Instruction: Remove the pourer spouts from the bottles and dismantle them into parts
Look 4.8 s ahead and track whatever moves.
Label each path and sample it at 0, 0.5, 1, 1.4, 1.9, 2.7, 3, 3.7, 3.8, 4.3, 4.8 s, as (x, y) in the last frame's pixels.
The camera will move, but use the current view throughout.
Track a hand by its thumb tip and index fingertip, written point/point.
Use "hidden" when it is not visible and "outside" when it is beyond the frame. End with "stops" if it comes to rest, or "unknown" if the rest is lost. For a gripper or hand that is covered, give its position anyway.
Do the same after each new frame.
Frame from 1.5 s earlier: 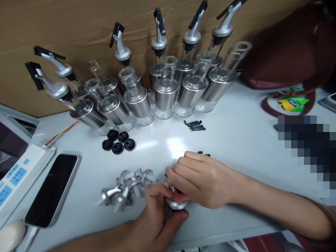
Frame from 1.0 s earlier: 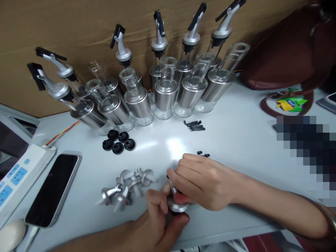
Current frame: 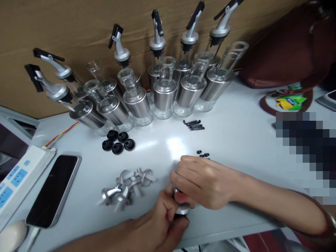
silver pourer spout body: (181, 206) (170, 198) (180, 220) (181, 221) (182, 225) (179, 222) (171, 209) (180, 232) (180, 232) (178, 234) (180, 236)
black spout lever: (175, 191) (176, 195) (184, 208) (187, 208) (189, 210) (187, 209) (178, 204) (183, 218) (183, 219) (185, 223) (184, 215)
left hand: (179, 221)/(168, 219) (193, 232)/(172, 185) (192, 231)/(181, 220) (197, 240)/(179, 222) (200, 240)/(180, 220) (196, 244)/(183, 224) outside/(183, 212) (196, 246)/(178, 235) (197, 247)/(183, 239) outside/(191, 248) (195, 251)/(190, 238)
right hand: (173, 196)/(175, 184) (171, 219)/(177, 182) (173, 222)/(186, 191) (177, 231)/(189, 195) (183, 221)/(189, 198) (183, 209)/(189, 197) (172, 220)/(180, 189) (174, 212)/(185, 200) (173, 213)/(186, 201) (176, 215)/(185, 206) (173, 231)/(182, 212)

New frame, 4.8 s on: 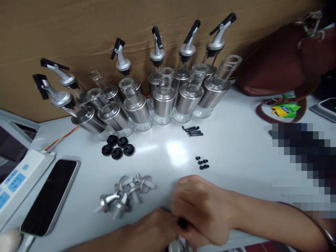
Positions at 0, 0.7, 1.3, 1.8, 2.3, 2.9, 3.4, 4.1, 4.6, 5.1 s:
silver pourer spout body: (178, 246) (176, 207) (175, 197) (170, 194) (170, 196) (168, 191) (168, 191) (174, 197) (181, 209) (192, 242)
black spout lever: (183, 223) (198, 134) (200, 137) stops
small black spout cap: hidden (174, 188) (182, 180) (179, 179) (183, 177) (205, 154) (204, 156) stops
black rubber stopper: hidden hidden hidden hidden hidden hidden hidden (166, 199) (166, 205) (177, 244)
left hand: outside/(189, 247) (187, 233)/(174, 211) (174, 209)/(180, 196) (169, 202)/(179, 197) (173, 208)/(176, 194) (173, 201)/(174, 191) (172, 202)/(175, 192) (177, 207)/(178, 188) (171, 216)/(178, 191) outside
right hand: (171, 240)/(181, 220) (207, 134)/(205, 136) (205, 132)/(203, 133) (191, 144)/(191, 151) (179, 169)/(194, 185) (201, 150)/(207, 152) (210, 153)/(200, 157) (179, 209)/(174, 198) (180, 211)/(190, 208) (201, 245)/(193, 218)

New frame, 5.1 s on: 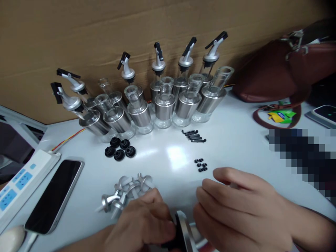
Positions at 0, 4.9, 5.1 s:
silver pourer spout body: (188, 235) (161, 232) (161, 232)
glass bottle with steel sleeve: (93, 122) (171, 160) (173, 162)
silver pourer spout body: (69, 102) (177, 136) (178, 135)
black spout lever: (56, 92) (178, 128) (181, 127)
left hand: (181, 242)/outside (193, 153)/(180, 125) (189, 147)/(185, 122)
right hand: (196, 236)/(190, 216) (273, 206)/(234, 174) (184, 152)/(169, 116)

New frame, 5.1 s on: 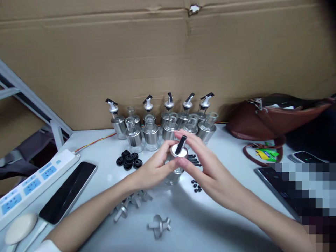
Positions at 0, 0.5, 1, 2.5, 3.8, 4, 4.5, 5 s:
glass bottle with steel sleeve: (174, 172) (172, 177) (173, 180) (166, 180) (118, 134) stops
silver pourer spout body: (179, 150) (177, 156) (179, 161) hidden (199, 160) (199, 165) (187, 175) (184, 171)
black spout lever: (181, 145) (179, 151) (181, 156) hidden (197, 148) (195, 157) (183, 169) (180, 163)
left hand: (184, 156)/(184, 144) (181, 160)/(186, 153) (184, 166)/(190, 156) (181, 168)/(181, 165) (112, 116)/(113, 116) (109, 114)/(109, 112) (192, 185)/(182, 163) (182, 175)/(176, 159)
right hand: (181, 159)/(174, 138) (173, 164)/(167, 151) (174, 173)/(172, 160) unknown

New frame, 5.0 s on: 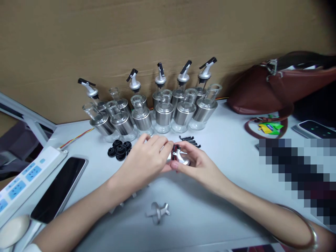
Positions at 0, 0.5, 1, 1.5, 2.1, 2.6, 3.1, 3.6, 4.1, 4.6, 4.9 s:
silver pourer spout body: (181, 157) (180, 161) (182, 165) (183, 167) (188, 179) (198, 155) (209, 141) (208, 139) (190, 153) (172, 160) (173, 156)
black spout lever: (175, 148) (177, 152) (178, 153) (179, 155) (178, 157) (176, 154) (194, 147) stops
small black spout cap: hidden hidden hidden hidden (181, 167) (199, 149) (206, 135) (205, 133) (188, 146) hidden hidden
left hand: (178, 161)/(172, 145) (174, 160)/(167, 159) (174, 162)/(166, 164) (175, 161)/(168, 164) (169, 158)/(164, 165) (171, 161)/(164, 165) (163, 159)/(155, 158) (162, 159)/(154, 160) (176, 174)/(163, 158) (176, 163)/(168, 161) (173, 159)/(171, 155)
right hand: (169, 162)/(169, 150) (169, 164)/(174, 168) (172, 172)/(178, 172) (163, 179)/(174, 175) (175, 182)/(187, 186) (182, 153)/(183, 156) (201, 148)/(208, 149) (200, 147)/(207, 147) (178, 154)/(181, 157) (176, 160)/(169, 163) (176, 155)/(171, 160)

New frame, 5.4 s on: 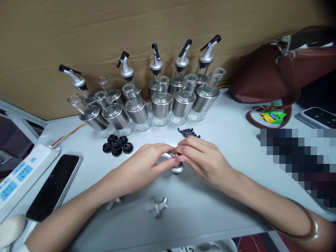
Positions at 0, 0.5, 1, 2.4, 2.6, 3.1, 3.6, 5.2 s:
silver pourer spout body: (176, 163) (173, 160) (159, 148) (168, 149) (172, 153) (184, 164) (185, 162) (164, 205)
small black spout cap: hidden (183, 156) (194, 130) (198, 158) stops
black rubber stopper: hidden hidden (158, 161) (172, 158) (177, 163) (197, 162) (193, 162) (240, 229)
left hand: (180, 159)/(180, 162) (179, 157)/(171, 160) (165, 138)/(158, 146) (169, 143)/(163, 147) (175, 146)/(167, 152) (188, 171)/(172, 171) (184, 169)/(170, 166) (157, 215)/(144, 228)
right hand: (179, 156)/(175, 160) (181, 149)/(188, 166) (196, 132)/(191, 131) (201, 154)/(197, 154) (183, 166)/(186, 155) (195, 159)/(197, 172) (188, 155)/(197, 169) (255, 216)/(217, 202)

